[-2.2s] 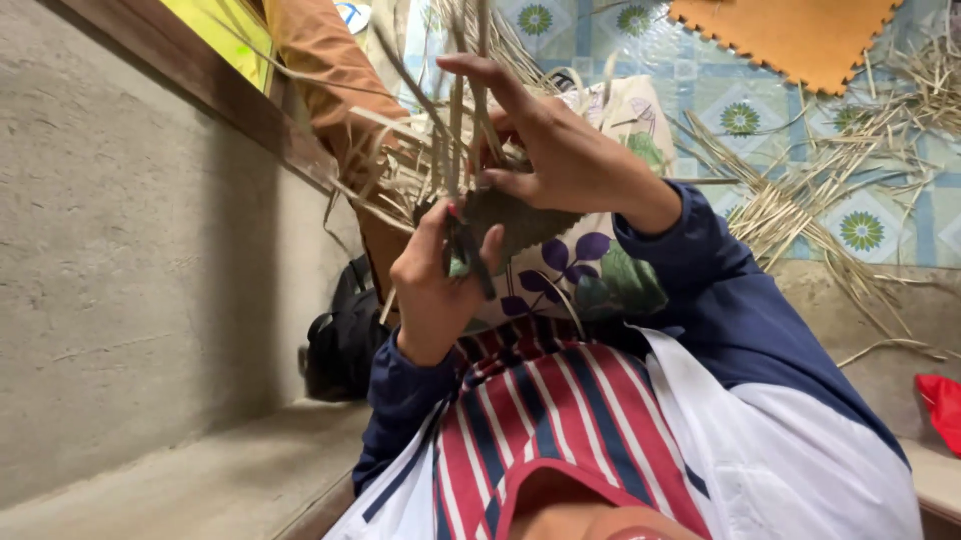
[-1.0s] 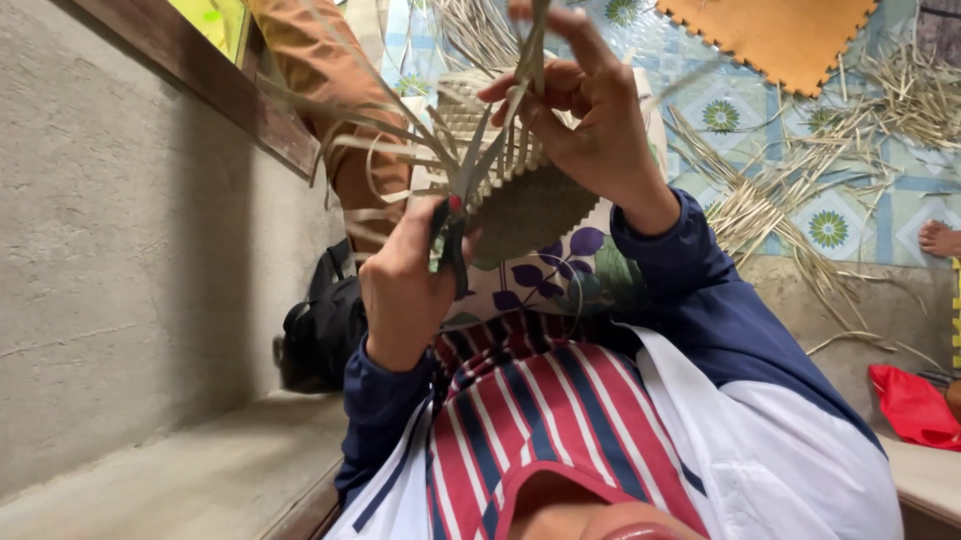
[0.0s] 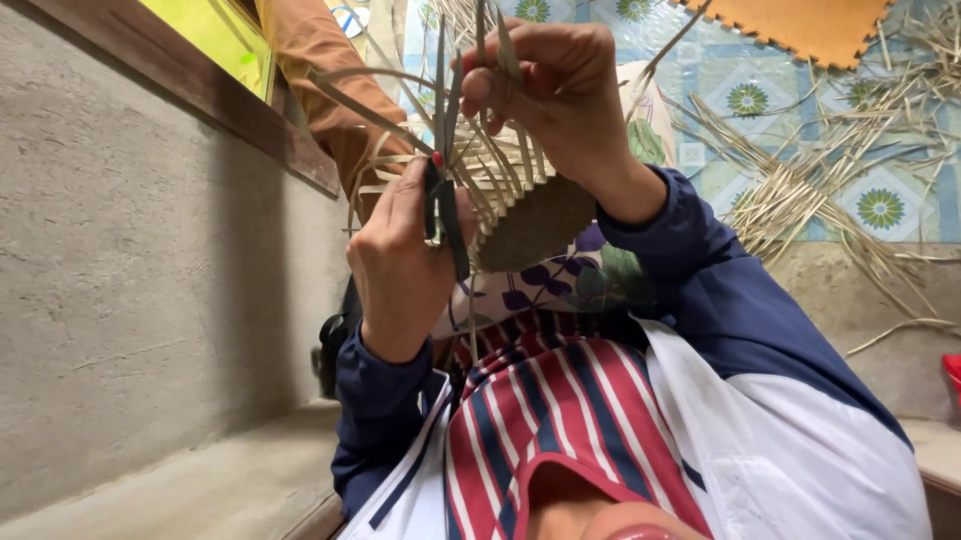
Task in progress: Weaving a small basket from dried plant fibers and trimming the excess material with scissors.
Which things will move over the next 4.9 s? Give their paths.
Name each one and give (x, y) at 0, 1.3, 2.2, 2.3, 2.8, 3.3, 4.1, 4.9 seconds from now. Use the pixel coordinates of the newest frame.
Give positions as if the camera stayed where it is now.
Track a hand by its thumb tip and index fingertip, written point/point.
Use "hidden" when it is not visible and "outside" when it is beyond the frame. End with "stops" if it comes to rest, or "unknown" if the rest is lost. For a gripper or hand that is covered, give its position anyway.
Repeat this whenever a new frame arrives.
black-handled scissors with red pivot: (437, 160) (306, 33) (420, 178) (420, 160) (430, 157) (430, 155) (414, 162) (401, 226)
small woven fiber basket: (514, 187) (501, 194) (505, 192) (503, 189) (513, 194) (504, 200) (507, 209) (504, 212)
left hand: (463, 194)/(428, 156) (405, 70)/(355, 42) (445, 208)/(397, 152) (445, 195)/(410, 144) (456, 203)/(438, 149) (456, 192)/(432, 150) (480, 193)/(443, 168) (462, 239)/(415, 230)
right hand: (476, 93)/(475, 65) (466, 81)/(453, 62) (455, 96)/(458, 81) (450, 108)/(449, 87) (458, 118)/(453, 94) (457, 127)/(452, 110) (497, 142)/(495, 59) (488, 187)/(493, 118)

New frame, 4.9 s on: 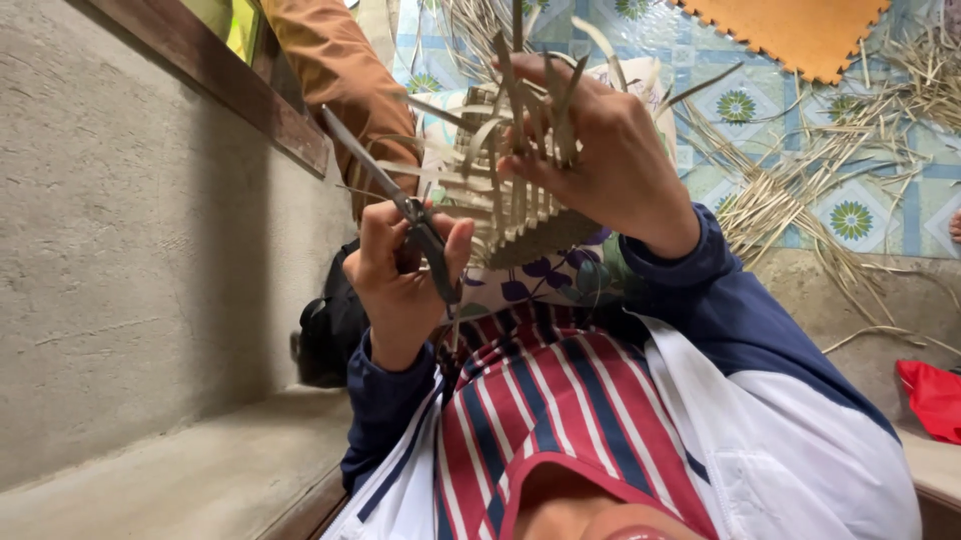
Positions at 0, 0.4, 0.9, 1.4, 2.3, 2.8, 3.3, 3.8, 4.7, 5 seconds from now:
black-handled scissors with red pivot: (408, 207) (465, 224) (462, 191) (460, 177) (456, 164) (458, 147) (415, 181) (448, 178) (454, 160) (462, 155)
small woven fiber basket: (514, 198) (528, 176) (531, 175) (536, 173) (536, 173) (527, 176) (515, 186) (532, 175) (523, 176) (523, 181)
left hand: (470, 224)/(423, 212) (508, 247)/(472, 212) (467, 246)/(455, 194) (471, 238)/(460, 171) (464, 225)/(457, 150) (471, 206)/(456, 148) (440, 221)/(422, 154) (457, 238)/(450, 179) (473, 212)/(454, 152) (477, 203)/(459, 144)
right hand: (498, 171)/(510, 99) (503, 130)/(512, 70) (512, 72)/(510, 62) (514, 75)/(517, 42) (511, 82)/(508, 69) (500, 92)/(501, 84) (487, 112)/(513, 37) (503, 99)/(526, 65) (506, 110)/(516, 88) (509, 105)/(506, 91)

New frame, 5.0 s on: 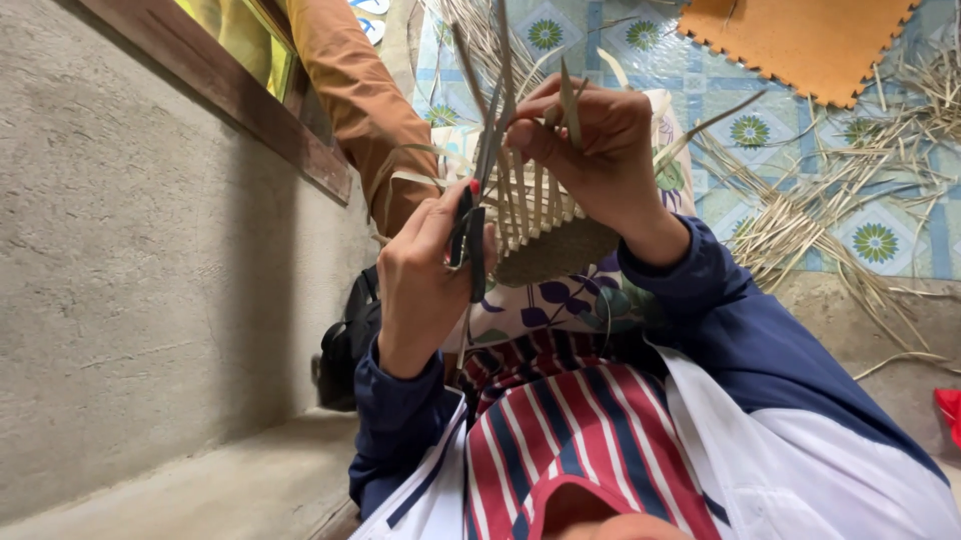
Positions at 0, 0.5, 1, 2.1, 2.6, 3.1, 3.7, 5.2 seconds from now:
black-handled scissors with red pivot: (475, 186) (444, 189) (454, 184) (463, 158) (467, 145) (428, 147) (456, 166) (486, 147)
small woven fiber basket: (533, 210) (539, 213) (533, 213) (543, 212) (543, 207) (548, 197) (592, 209) (536, 193)
left hand: (489, 230)/(472, 176) (477, 226)/(458, 183) (469, 241)/(453, 162) (483, 216)/(469, 143) (479, 188)/(472, 139) (464, 188)/(464, 137) (475, 214)/(459, 147) (488, 202)/(476, 143)
right hand: (519, 140)/(516, 127) (518, 143)/(514, 128) (498, 145)/(491, 102) (503, 137)/(494, 106) (511, 123)/(503, 108) (524, 120)/(516, 95) (519, 114)/(520, 72) (517, 114)/(522, 79)

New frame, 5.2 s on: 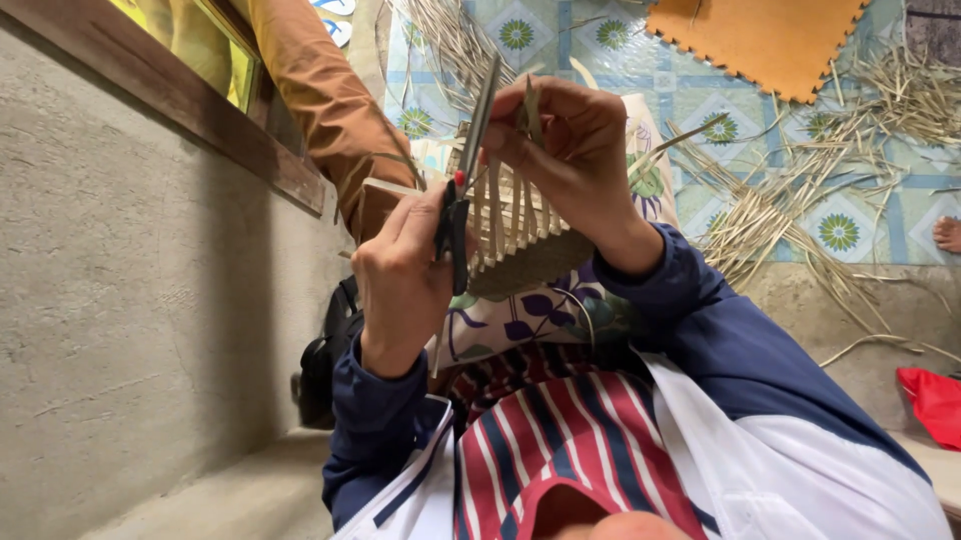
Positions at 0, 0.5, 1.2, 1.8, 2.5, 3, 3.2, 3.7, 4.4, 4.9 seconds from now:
black-handled scissors with red pivot: (459, 179) (421, 164) (416, 200) (470, 267) (442, 200) (445, 196) (445, 196) (357, 249) (418, 248) (499, 247)
small woven fiber basket: (514, 225) (502, 220) (489, 218) (517, 199) (506, 214) (508, 220) (503, 221) (484, 192) (441, 172) (464, 171)
left hand: (465, 232)/(449, 176) (465, 215)/(434, 161) (451, 234)/(406, 190) (519, 284)/(483, 218) (458, 241)/(434, 174) (454, 240)/(432, 177) (435, 249)/(436, 183) (408, 262)/(366, 223) (441, 239)/(400, 218) (512, 255)/(479, 216)
right hand: (489, 146)/(491, 112) (475, 144)/(470, 116) (502, 147)/(495, 136) (524, 271)/(519, 260) (487, 150)/(479, 141) (479, 153)/(477, 162) (482, 163)/(475, 161) (442, 81)/(429, 57) (496, 261)/(520, 225) (489, 196)/(503, 152)

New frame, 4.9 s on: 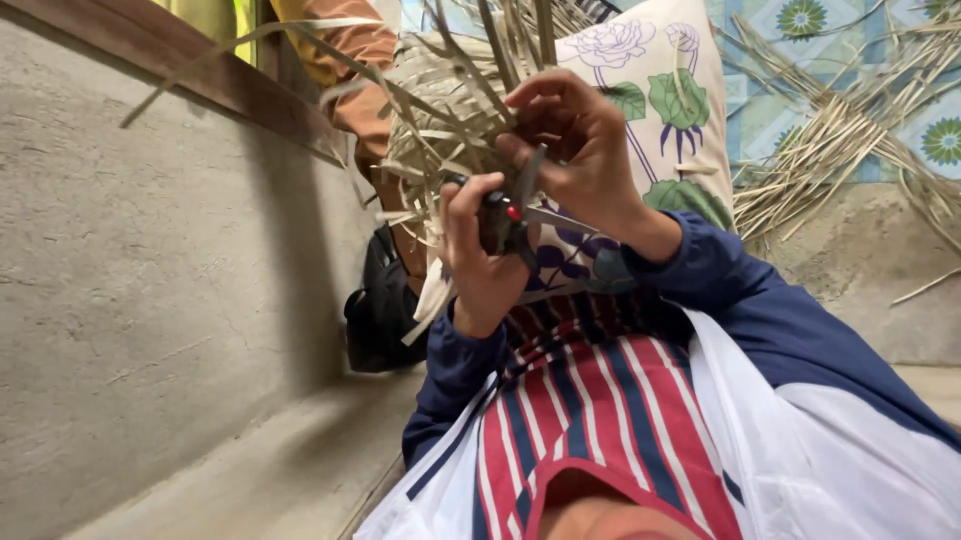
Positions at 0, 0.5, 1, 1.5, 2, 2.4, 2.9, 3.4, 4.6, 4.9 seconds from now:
black-handled scissors with red pivot: (514, 213) (435, 121) (376, 131) (340, 237) (400, 257) (398, 220) (370, 222) (370, 189) (310, 212) (345, 247)
small woven fiber basket: (473, 127) (480, 127) (458, 143) (441, 160) (420, 170) (424, 164) (415, 172) (428, 173) (436, 178) (428, 172)
left hand: (529, 220)/(490, 180) (462, 167)/(429, 123) (444, 150)/(397, 120) (403, 212)/(335, 181) (435, 279)/(403, 249) (438, 249)/(383, 219) (405, 248)/(359, 209) (411, 226)/(362, 176) (375, 223)/(356, 208) (388, 250)/(334, 198)
right hand: (502, 155)/(515, 103) (483, 158)/(472, 108) (466, 168)/(459, 143) (452, 167)/(447, 166) (407, 158)/(396, 169) (408, 178)/(396, 176) (375, 171)/(370, 168) (380, 170)/(371, 161) (425, 168)/(429, 161) (424, 180)/(431, 164)

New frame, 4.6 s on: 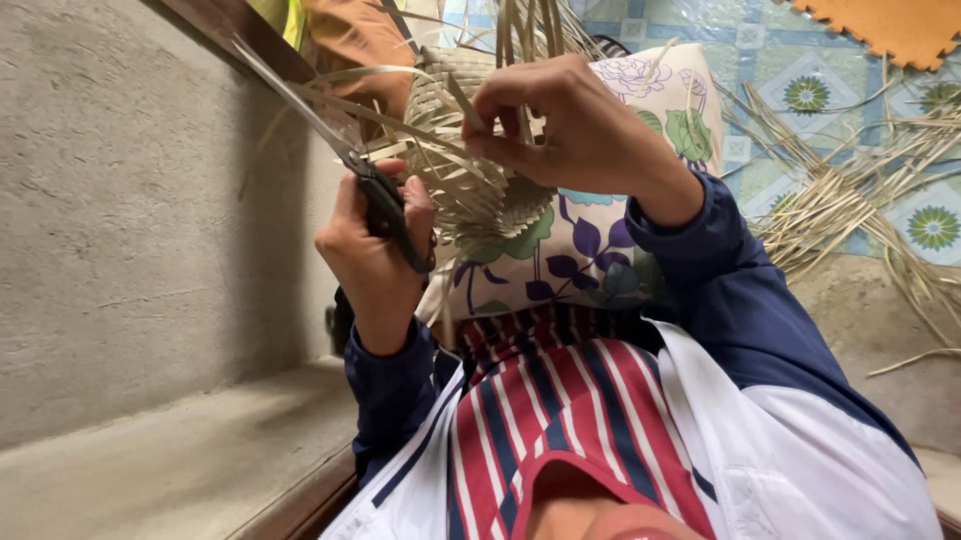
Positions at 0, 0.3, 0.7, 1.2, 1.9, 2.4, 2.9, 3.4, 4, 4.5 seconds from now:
black-handled scissors with red pivot: (360, 165) (384, 204) (396, 208) (378, 173) (340, 194) (393, 182) (372, 213) (464, 220) (457, 210) (426, 173)
small woven fiber basket: (478, 158) (470, 152) (465, 153) (462, 157) (463, 156) (460, 153) (456, 151) (470, 155) (476, 149) (482, 164)
left hand: (417, 187)/(402, 170) (421, 217)/(386, 156) (426, 239)/(404, 215) (409, 198)/(387, 173) (405, 200)/(379, 178) (446, 195)/(420, 182) (439, 212)/(409, 196) (489, 265)/(456, 209) (484, 245)/(456, 189) (449, 213)/(407, 144)
right hand: (471, 145)/(478, 137) (467, 157)/(478, 140) (452, 142)/(456, 135) (449, 141)/(453, 137) (460, 95)/(434, 36) (484, 151)/(501, 154) (490, 189)/(483, 170) (472, 141)/(470, 137) (483, 112)/(478, 95) (458, 129)/(455, 125)

